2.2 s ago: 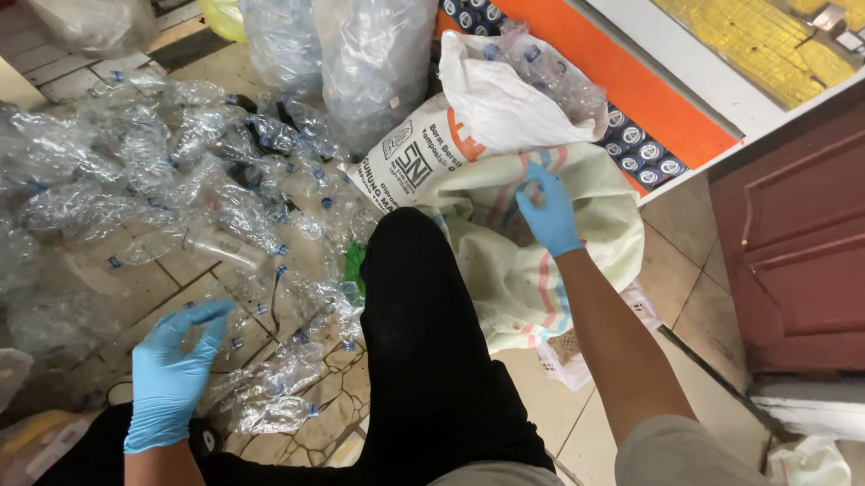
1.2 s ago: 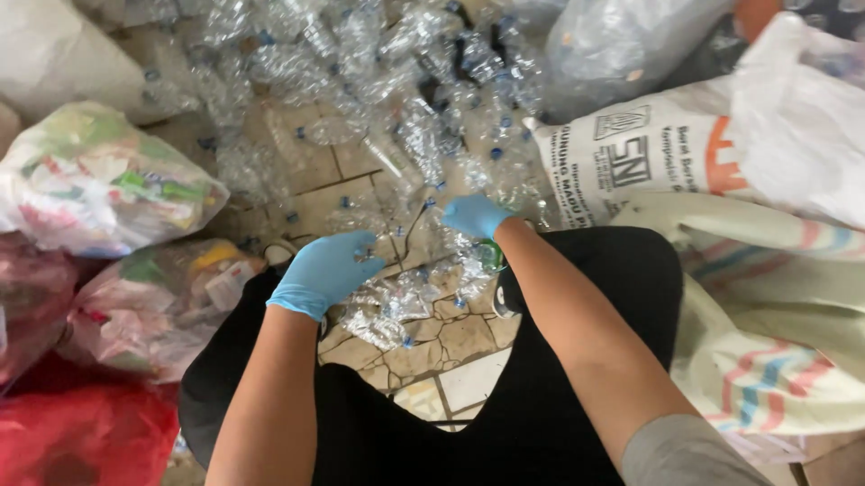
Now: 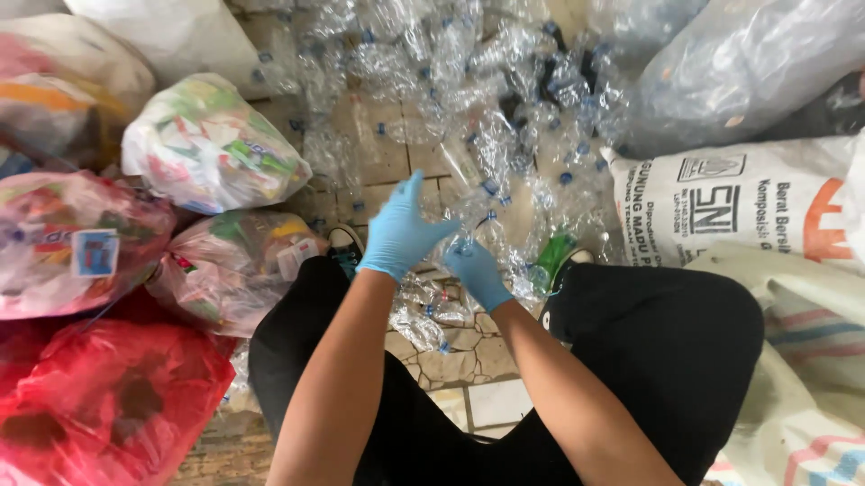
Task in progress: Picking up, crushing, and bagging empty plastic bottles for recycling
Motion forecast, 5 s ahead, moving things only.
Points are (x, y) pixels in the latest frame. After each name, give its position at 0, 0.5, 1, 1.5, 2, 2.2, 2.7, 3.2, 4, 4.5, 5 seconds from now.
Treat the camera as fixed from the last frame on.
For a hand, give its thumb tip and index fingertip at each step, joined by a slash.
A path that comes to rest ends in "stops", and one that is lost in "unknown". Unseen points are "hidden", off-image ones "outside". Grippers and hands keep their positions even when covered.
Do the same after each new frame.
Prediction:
clear plastic bottle with blue cap: (468, 229) (453, 266) (438, 254) (427, 268) (442, 281) (432, 270) (432, 268) (464, 304) (445, 279) (433, 307) (449, 275)
left hand: (456, 226)/(416, 175) (463, 249)/(459, 223) (457, 240)/(439, 245) (444, 245)/(429, 230) (459, 267)/(456, 255) (440, 245)/(432, 248) (432, 224)/(423, 230) (471, 259)/(473, 264) (457, 238)/(449, 247) (453, 296)/(443, 296) (441, 271)/(444, 277)
right hand: (445, 251)/(450, 251) (456, 285)/(452, 267) (428, 290)/(450, 283) (433, 303)/(448, 284) (447, 312)/(442, 307) (425, 307)/(444, 296) (433, 297)/(444, 271) (485, 351)/(472, 360) (435, 300)/(443, 284) (448, 324)/(441, 312) (468, 313)/(472, 272)

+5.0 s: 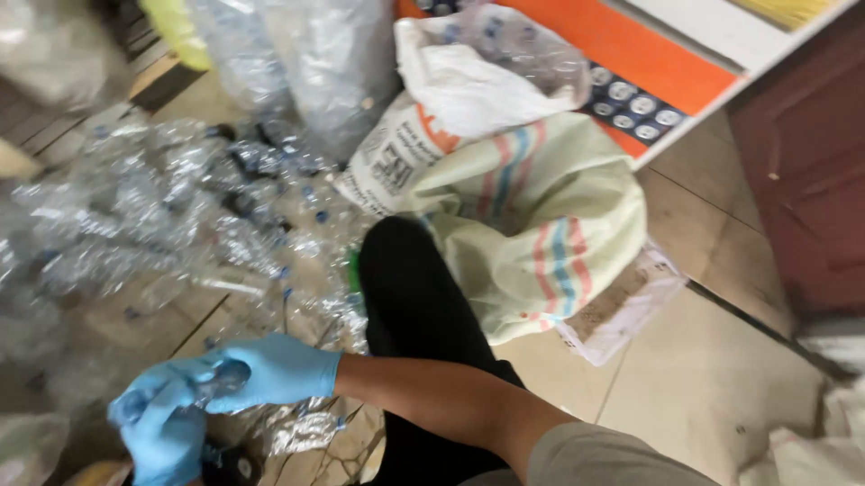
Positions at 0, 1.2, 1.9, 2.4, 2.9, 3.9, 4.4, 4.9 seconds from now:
clear plastic bottle with blue cap: hidden hidden hidden (381, 308) (358, 325) (385, 340) (219, 315) (232, 341)
left hand: (179, 393)/(185, 395) (165, 368)/(160, 311) (112, 340)/(98, 321) (126, 348)/(115, 321) (131, 339)/(121, 308) (208, 321)/(186, 302) (199, 312)/(153, 329) (217, 324)/(210, 328)
right hand: (223, 404)/(219, 367) (418, 149)/(409, 106) (379, 309)/(387, 290) (404, 342)/(399, 299) (398, 372)/(372, 345) (408, 331)/(403, 346) (232, 348)/(251, 302) (263, 389)/(263, 362)

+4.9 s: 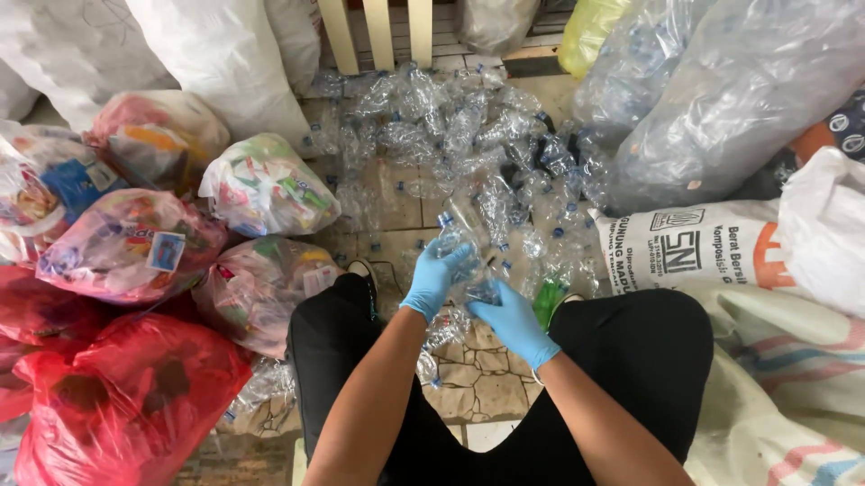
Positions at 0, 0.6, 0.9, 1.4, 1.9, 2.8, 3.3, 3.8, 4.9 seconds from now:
clear plastic bottle with blue cap: (466, 259) (454, 275) (454, 276) (462, 293) (461, 293) (456, 285) (465, 304) (460, 285) (464, 282)
left hand: (467, 241)/(453, 239) (440, 224)/(440, 236) (445, 224)/(447, 235) (475, 256)/(461, 252) (463, 251)/(455, 245) (461, 248)/(457, 250) (466, 255)/(474, 262) (466, 249)/(462, 255) (474, 249)/(472, 251)
right hand: (464, 307)/(472, 290) (460, 326)/(471, 314) (456, 324)/(466, 307) (451, 324)/(461, 316) (463, 303)/(468, 295) (448, 311)/(464, 305) (468, 319)/(464, 326) (451, 313)/(456, 304) (452, 311)/(459, 303)

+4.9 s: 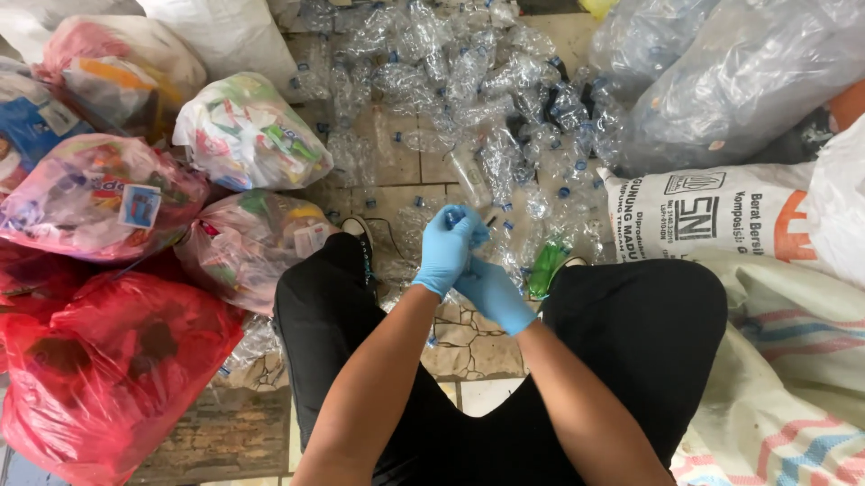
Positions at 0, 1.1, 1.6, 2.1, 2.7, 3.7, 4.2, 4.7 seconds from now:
clear plastic bottle with blue cap: (462, 252) (457, 254) (473, 250) (754, 285) hidden hidden hidden hidden
clear plastic bottle with blue cap: hidden hidden hidden hidden hidden hidden (485, 288) (471, 233)
left hand: (476, 218)/(473, 220) (465, 216)/(462, 220) (475, 223)/(478, 220) (493, 210)/(512, 201) (480, 193)/(495, 179) (436, 228)/(422, 223) (446, 251)/(431, 237) (449, 240)/(431, 213)
right hand: (448, 283)/(456, 274) (438, 282)/(443, 278) (466, 269)/(467, 247) (737, 292)/(781, 270) (816, 310)/outside (487, 299)/(488, 299) (499, 270)/(493, 279) (482, 254)/(485, 258)

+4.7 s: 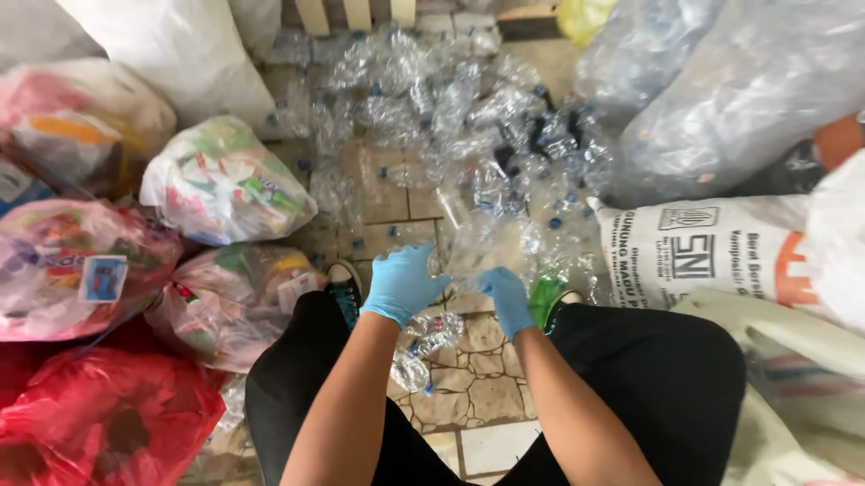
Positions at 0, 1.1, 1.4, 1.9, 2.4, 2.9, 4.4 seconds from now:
clear plastic bottle with blue cap: (469, 263) (440, 300) (437, 311) (431, 327) (433, 315) (456, 329) (451, 289)
left hand: (448, 279)/(429, 250) (447, 286)/(444, 269) (438, 277)/(438, 264) (424, 261)/(422, 271) (416, 255)/(410, 262) (463, 289)/(457, 295) (447, 240)/(443, 248)
right hand: (482, 284)/(485, 288) (427, 353)/(443, 322) (429, 358)/(444, 325) (434, 366)/(437, 351) (435, 335)/(446, 327) (464, 379)/(448, 350) (463, 332)/(453, 324)

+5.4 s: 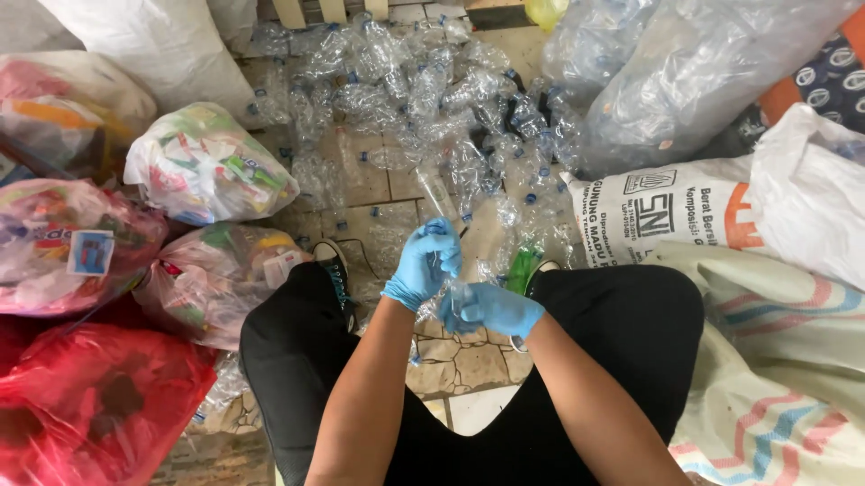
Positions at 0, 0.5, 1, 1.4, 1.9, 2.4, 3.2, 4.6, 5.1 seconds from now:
clear plastic bottle with blue cap: (449, 274) (431, 262) (442, 272) (442, 269) (438, 264) (469, 249) (780, 296) hidden hidden
left hand: (450, 234)/(442, 245) (426, 224)/(418, 232) (439, 232)/(428, 242) (454, 235)/(449, 240) (452, 237)/(445, 241) (470, 234)/(481, 204) (470, 241)/(479, 226) (523, 288)/(537, 245) (437, 249)/(439, 222)
right hand: (461, 310)/(443, 308) (445, 279)/(452, 274) (454, 289)/(449, 276) (444, 315)/(440, 299) (426, 301)/(438, 283) (464, 294)/(463, 277) (724, 296)/(734, 287) (783, 288)/(809, 284) (556, 181)/(556, 182)

